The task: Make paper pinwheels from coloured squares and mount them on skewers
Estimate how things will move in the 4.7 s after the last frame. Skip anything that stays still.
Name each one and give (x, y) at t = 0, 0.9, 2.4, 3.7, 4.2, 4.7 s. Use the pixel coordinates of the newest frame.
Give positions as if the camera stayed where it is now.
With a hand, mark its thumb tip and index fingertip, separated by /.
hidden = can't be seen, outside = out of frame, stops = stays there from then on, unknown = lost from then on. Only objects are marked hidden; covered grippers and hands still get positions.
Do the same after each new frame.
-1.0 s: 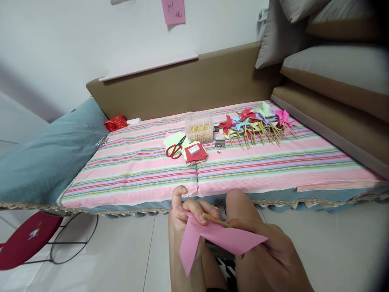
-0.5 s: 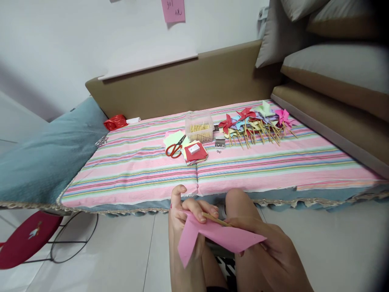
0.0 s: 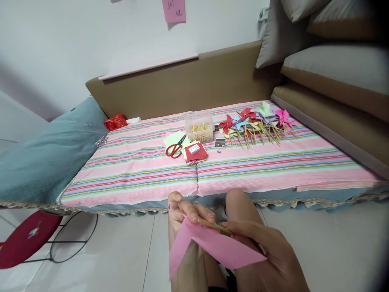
pink paper pinwheel on a skewer: (204, 238) (208, 234) (193, 195) (206, 181) (214, 175) (215, 175)
left hand: (187, 228)/(178, 202) (192, 220)/(185, 204) (194, 194)/(177, 187) (205, 194)/(197, 190) (202, 191)/(207, 204) (208, 193)/(207, 205)
right hand: (239, 241)/(224, 230) (241, 234)/(226, 228) (231, 225)/(226, 231) (229, 216)/(228, 223) (236, 211)/(234, 216) (238, 210)/(234, 213)

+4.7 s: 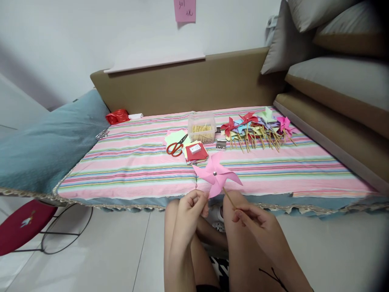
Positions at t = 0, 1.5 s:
left hand: (209, 192)/(207, 203) (213, 194)/(211, 195)

